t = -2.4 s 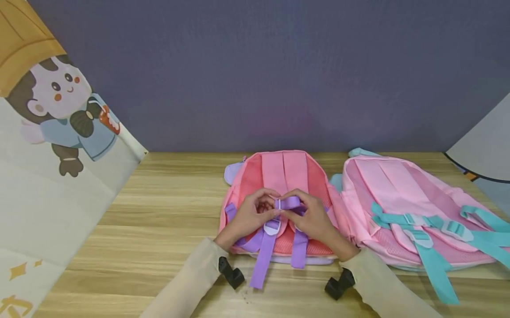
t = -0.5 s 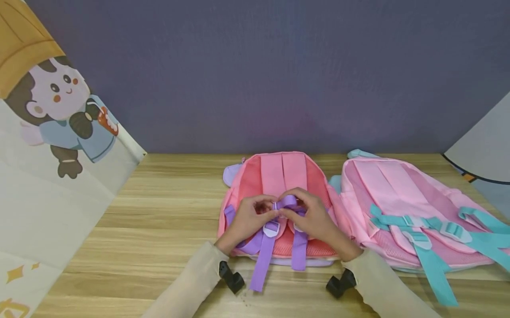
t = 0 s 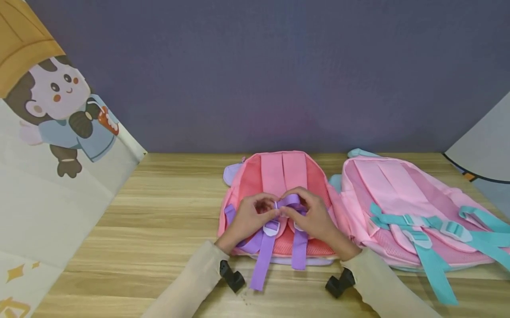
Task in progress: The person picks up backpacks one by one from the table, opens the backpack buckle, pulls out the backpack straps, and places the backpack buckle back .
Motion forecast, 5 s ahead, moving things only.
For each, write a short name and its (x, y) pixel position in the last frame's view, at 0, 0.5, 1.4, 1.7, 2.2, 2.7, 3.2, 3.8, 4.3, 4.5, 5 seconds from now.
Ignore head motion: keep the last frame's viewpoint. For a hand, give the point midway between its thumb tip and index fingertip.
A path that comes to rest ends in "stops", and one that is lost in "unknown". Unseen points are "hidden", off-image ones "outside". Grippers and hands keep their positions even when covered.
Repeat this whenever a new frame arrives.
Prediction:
purple backpack chest strap with white buckle: (285, 202) (288, 200) (300, 194) (300, 194) (299, 193) (291, 203) stops
right hand: (286, 206) (290, 200) (304, 193) (313, 192) (330, 184) (306, 194) (284, 209) stops

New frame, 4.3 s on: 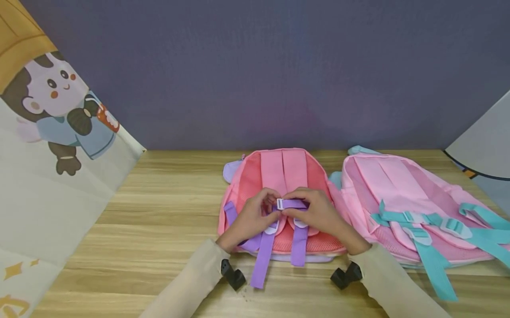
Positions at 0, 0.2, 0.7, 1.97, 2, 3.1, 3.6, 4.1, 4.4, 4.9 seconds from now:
right hand: (285, 207) (285, 206) (286, 205) (288, 204) (288, 204) (291, 201) (292, 201) (293, 200) (294, 198) (290, 203)

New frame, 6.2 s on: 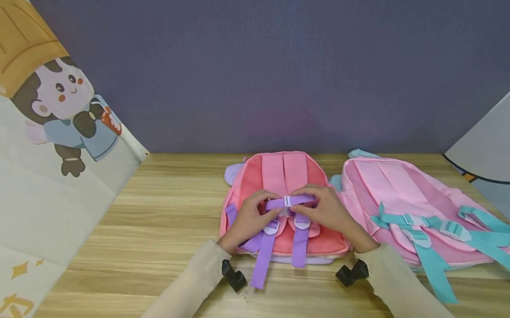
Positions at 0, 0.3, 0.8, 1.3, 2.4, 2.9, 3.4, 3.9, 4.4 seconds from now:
purple backpack chest strap with white buckle: (288, 201) (288, 201) (289, 199) (289, 198) (290, 195) (286, 198) (280, 197) (278, 197) (273, 198)
left hand: (284, 206) (284, 205) (280, 202) (279, 201) (272, 193) (267, 191) (264, 191) (263, 191) (268, 193)
right hand: (293, 203) (293, 202) (295, 201) (299, 201) (307, 197) (300, 199) (291, 198) (288, 198) (278, 199)

